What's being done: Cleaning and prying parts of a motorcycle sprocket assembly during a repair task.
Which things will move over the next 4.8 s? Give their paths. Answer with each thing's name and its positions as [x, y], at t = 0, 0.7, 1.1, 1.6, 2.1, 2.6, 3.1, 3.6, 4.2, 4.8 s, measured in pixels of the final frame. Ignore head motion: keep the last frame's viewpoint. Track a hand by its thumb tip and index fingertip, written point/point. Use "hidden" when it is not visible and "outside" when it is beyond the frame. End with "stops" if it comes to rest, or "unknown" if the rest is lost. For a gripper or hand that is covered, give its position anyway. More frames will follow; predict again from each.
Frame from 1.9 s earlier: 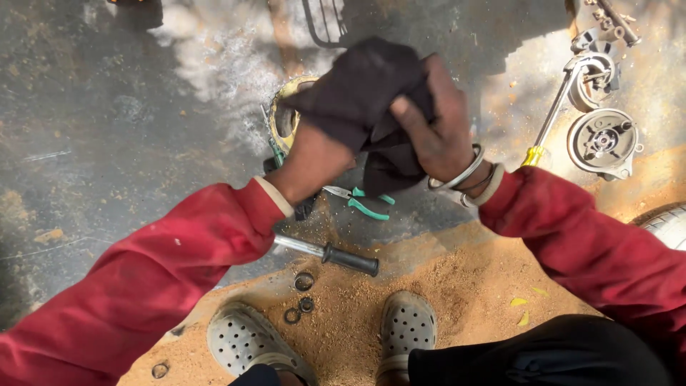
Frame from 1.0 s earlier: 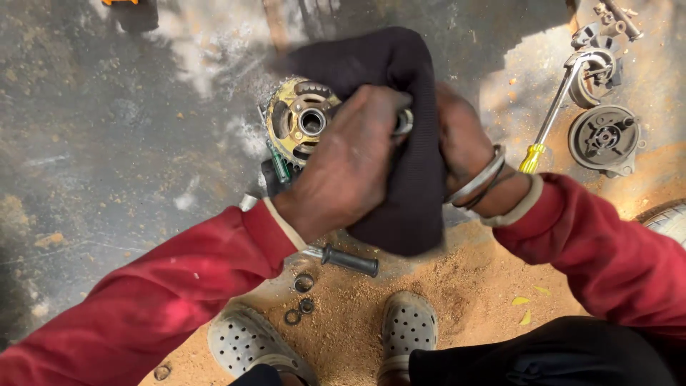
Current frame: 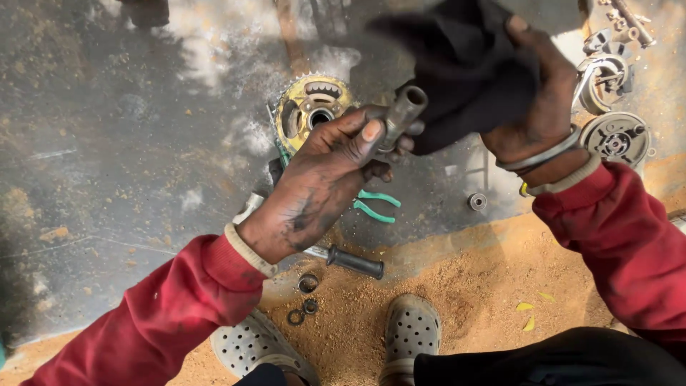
dark cloth rag: [466, 73] [448, 97] [449, 96] [451, 105] [449, 125] [406, 127] [391, 139] [391, 139] [386, 201] [389, 148]
long steel axle sleeve: [401, 116] [392, 123] [401, 128] [403, 126] [396, 118] [339, 110] [353, 112] [365, 114] [370, 122] [368, 126]
left hand: [371, 127]/[404, 122] [360, 127]/[417, 110] [371, 139]/[418, 132] [382, 148]/[406, 128] [386, 152]/[390, 119] [352, 123]/[338, 96] [369, 133]/[377, 138] [374, 119]/[376, 101] [354, 133]/[369, 102] [360, 128]/[372, 103]
right hand: [527, 17]/[461, 2] [474, 57]/[434, 63] [465, 62]/[421, 79] [458, 73]/[420, 85] [457, 77]/[419, 83] [421, 137]/[440, 86] [397, 136]/[412, 99] [411, 98]/[418, 97] [395, 118]/[372, 91] [391, 129]/[396, 103]

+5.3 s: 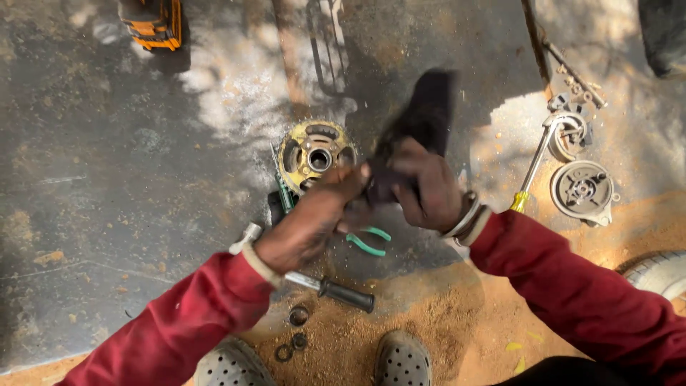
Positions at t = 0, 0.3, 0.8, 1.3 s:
dark cloth rag: [413, 134] [364, 255] [374, 208] [378, 185]
left hand: [368, 166]/[372, 183] [350, 176]/[354, 169] [353, 183]/[360, 159] [358, 173]/[356, 156]
right hand: [390, 183]/[395, 170] [384, 157]/[367, 150] [390, 155]/[376, 154] [380, 171]/[378, 150]

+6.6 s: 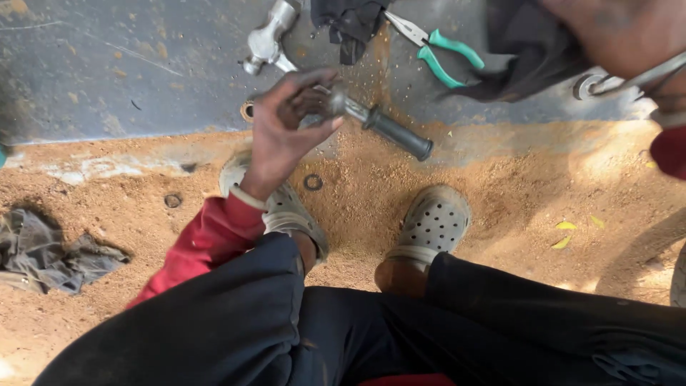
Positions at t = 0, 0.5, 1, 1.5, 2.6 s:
dark cloth rag: hidden [459, 68] [431, 58] [458, 114] outside
wide steel spacer ring: [336, 102] [388, 114] [354, 65] [207, 26] [203, 9]
left hand: [339, 123]/[328, 75] [382, 146]/[382, 81] [352, 93]/[346, 35] [233, 43]/[206, 9] outside

